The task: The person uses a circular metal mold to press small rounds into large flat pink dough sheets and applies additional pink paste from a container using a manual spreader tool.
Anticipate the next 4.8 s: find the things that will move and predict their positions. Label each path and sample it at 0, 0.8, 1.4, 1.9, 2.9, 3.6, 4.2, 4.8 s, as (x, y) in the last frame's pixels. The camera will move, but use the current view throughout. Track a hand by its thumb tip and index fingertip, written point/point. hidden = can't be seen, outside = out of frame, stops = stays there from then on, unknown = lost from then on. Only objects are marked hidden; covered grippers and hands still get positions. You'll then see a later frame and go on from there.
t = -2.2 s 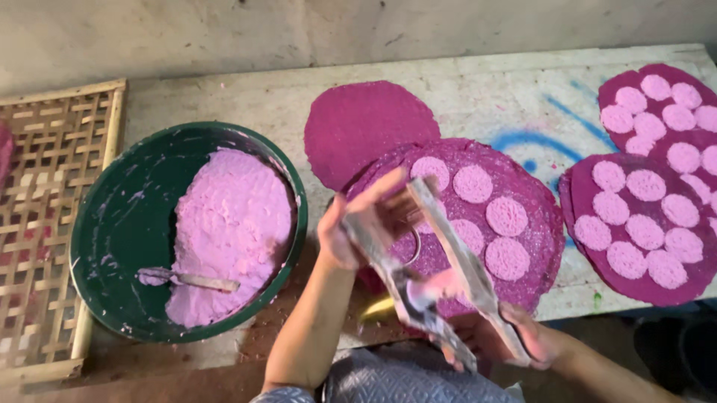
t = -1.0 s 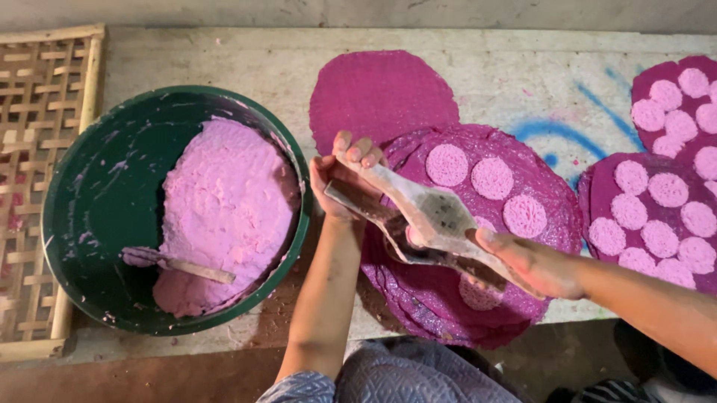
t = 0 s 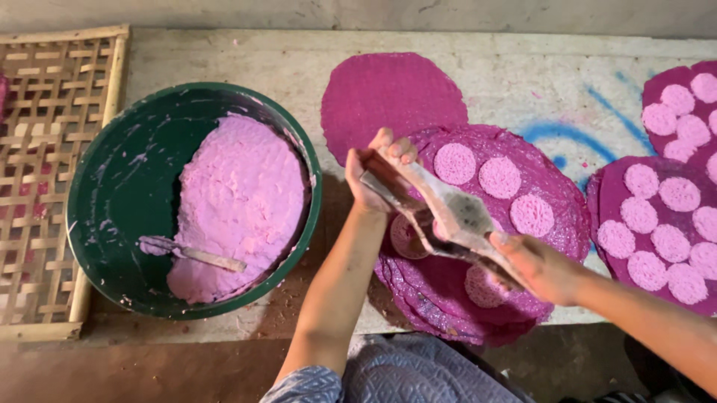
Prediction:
wooden dough press with brass barrel: (450, 222) (487, 230) (645, 311) (645, 313) (444, 214) (436, 203) (442, 203) (409, 149)
circular ring mold: (413, 235) (413, 235) (440, 273) (419, 231) stops
left hand: (351, 144)/(381, 141) (409, 199)/(415, 167) (458, 307)/(458, 242) (411, 265)/(367, 229) (341, 161)/(367, 167) (350, 158)/(365, 166) (358, 160)/(373, 166) (264, 145)/(305, 111)
right hand: (494, 234)/(498, 279) (562, 290)/(495, 262) outside/(628, 303) outside/(627, 306) (494, 218)/(506, 266) (476, 215)/(484, 237) (483, 213)/(499, 249) (463, 173)/(453, 191)

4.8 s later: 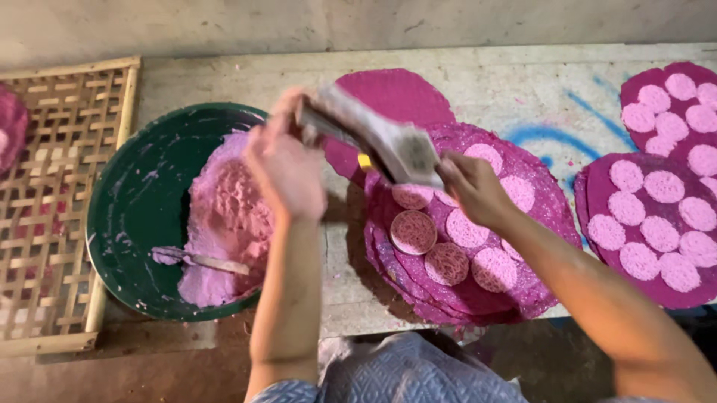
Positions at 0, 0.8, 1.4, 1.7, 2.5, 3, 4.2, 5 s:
wooden dough press with brass barrel: (398, 154) (334, 130) (342, 125) stops
circular ring mold: (413, 232) (413, 232) (390, 230) (354, 264) hidden hidden hidden (359, 265)
magenta mesh sheet with nine dough rounds: (473, 222) (473, 222) (473, 222) (473, 222) (468, 224) (508, 206) (614, 92) (614, 92)
left hand: (259, 136)/(294, 109) (417, 274)/(392, 229) (425, 257)/(391, 222) (382, 279)/(342, 258) (414, 212)/(405, 206) (512, 157)/(516, 147) (444, 196)/(430, 182) (344, 264)/(335, 264)
right hand: (442, 166)/(436, 185) (352, 151)/(365, 121) (625, 269)/(633, 259) (570, 229)/(587, 214) (591, 216)/(595, 217) (679, 160)/(676, 160) (650, 140)/(643, 130) (342, 134)/(353, 105)

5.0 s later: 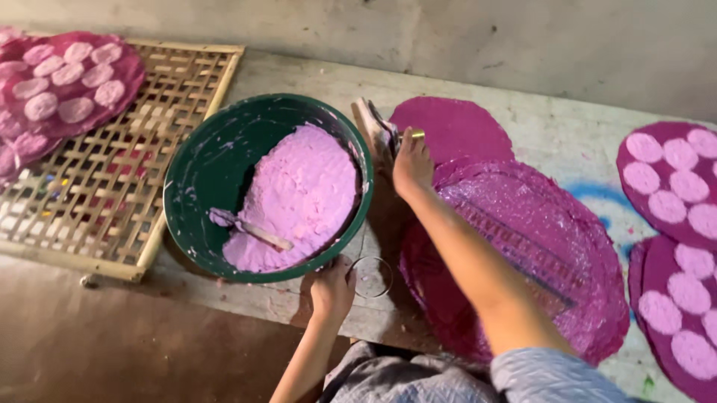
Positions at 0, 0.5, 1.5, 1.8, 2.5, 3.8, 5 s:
wooden dough press with brass barrel: (383, 134) (383, 134) (383, 134) (383, 134) (381, 60) (225, 186) (170, 150)
circular ring mold: (370, 276) (380, 271) (446, 284) (483, 272) (453, 248) stops
paste-covered spatula: (253, 231) (253, 231) (253, 231) (253, 231) (253, 231) hidden (278, 206)
stack of magenta mesh sheets: (515, 263) (523, 261) (512, 267) (517, 243) stops
left hand: (356, 271)/(348, 268) (367, 268)/(360, 261) (419, 280)/(414, 272) (460, 268)/(446, 254) (240, 211)/(237, 181) (222, 235)/(256, 215) (190, 156)/(172, 138)
right hand: (387, 154)/(404, 131) (444, 279)/(451, 273) (644, 278)/(657, 274) (594, 227)/(601, 218) (395, 98)/(405, 105) (284, 141)/(263, 112) (274, 218)/(262, 199)

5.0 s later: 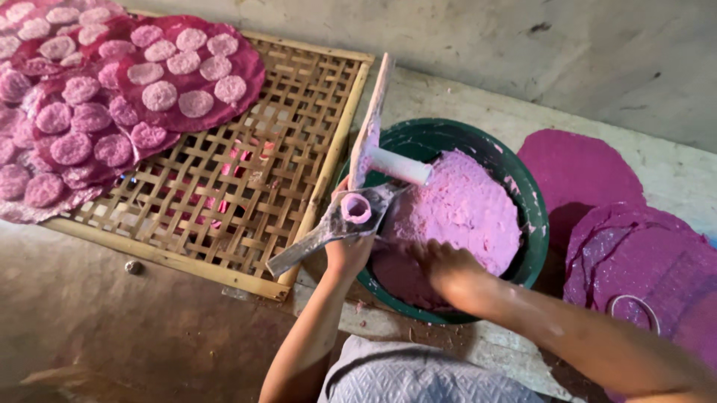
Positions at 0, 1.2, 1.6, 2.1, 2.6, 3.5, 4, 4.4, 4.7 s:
wooden dough press with brass barrel: (361, 201) (387, 211) (407, 224) (402, 219) (403, 219) (386, 189) (343, 140) (558, 276) (692, 378)
paste-covered spatula: (406, 245) (489, 268) (434, 230) (446, 230) (431, 234) (437, 212) (418, 243) (387, 269) (387, 269)
left hand: (379, 209)/(365, 189) (397, 226)/(384, 192) (413, 241)/(417, 204) (407, 229)/(409, 231) (405, 235)/(412, 215) (396, 200)/(381, 166) (361, 165)/(356, 148) (494, 311)/(511, 277) (595, 355)/(604, 333)
right hand: (433, 270)/(413, 246) (536, 289)/(517, 274) (448, 236)/(433, 230) (482, 242)/(465, 232) (465, 249)/(459, 236) (458, 246)/(450, 226) (451, 273)/(440, 250) (697, 251)/(607, 186) outside

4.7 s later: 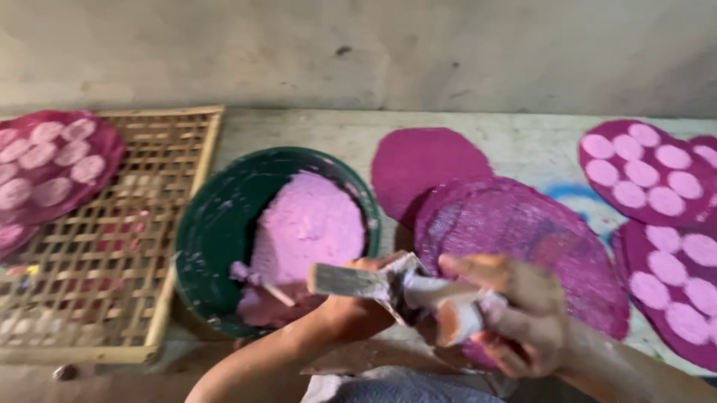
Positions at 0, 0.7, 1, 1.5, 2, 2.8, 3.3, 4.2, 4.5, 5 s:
wooden dough press with brass barrel: (417, 291) (574, 274) (549, 262) (517, 260) (519, 246) (528, 249) (584, 246) (553, 253) (524, 223) (526, 228)
circular ring mold: (487, 272) (487, 272) (487, 272) (487, 272) (487, 272) (487, 272) (499, 273) (501, 246) (502, 237) (502, 237)
left hand: (407, 300)/(411, 278) (492, 239)/(527, 179) (455, 212)/(470, 202) (424, 211)/(434, 210) (432, 193)/(447, 193) (441, 191)/(459, 193) (512, 287)/(496, 225) (467, 176)/(524, 174) (432, 163)/(456, 173) (445, 178)/(459, 187)
right hand: (473, 319)/(471, 289) (631, 298)/(579, 309) (607, 267)/(585, 294) (562, 255)/(558, 304) (559, 257)/(571, 293) (564, 257)/(574, 296) (660, 280)/(596, 284) (597, 272)/(570, 301) (557, 222)/(562, 265) (556, 227)/(567, 259)

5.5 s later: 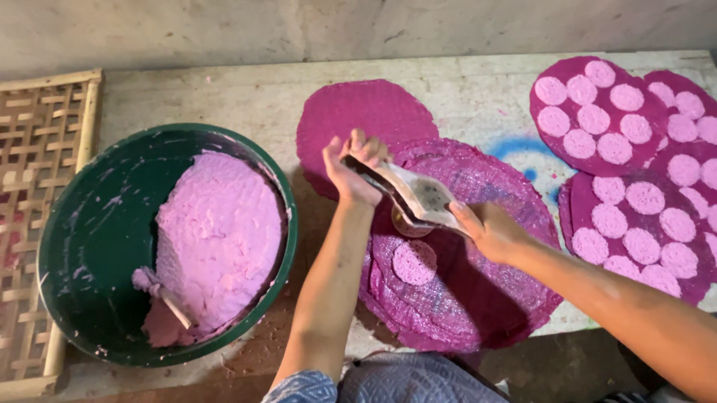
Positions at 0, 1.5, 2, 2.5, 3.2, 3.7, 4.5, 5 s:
wooden dough press with brass barrel: (421, 201) (630, 250) (527, 296) (295, 288) (11, 278) outside (32, 300) (46, 284)
circular ring mold: (412, 216) (444, 191) (442, 175) stops
paste-covered spatula: (166, 299) (166, 299) (166, 299) (166, 299) (166, 299) (159, 280) (167, 267) (109, 285)
left hand: (335, 142)/(355, 152) (462, 212)/(437, 164) (473, 309)/(493, 218) outside/(296, 393) (34, 329)/(57, 308) (34, 270)/(5, 262) (74, 308)/(22, 250) (92, 297)/(89, 284)
right hand: (453, 205)/(461, 237) (664, 299)/(589, 280) (581, 357)/(592, 306) outside (112, 232)/(123, 174) (174, 266)/(185, 264) (179, 276)/(181, 262) (152, 288)/(133, 271)

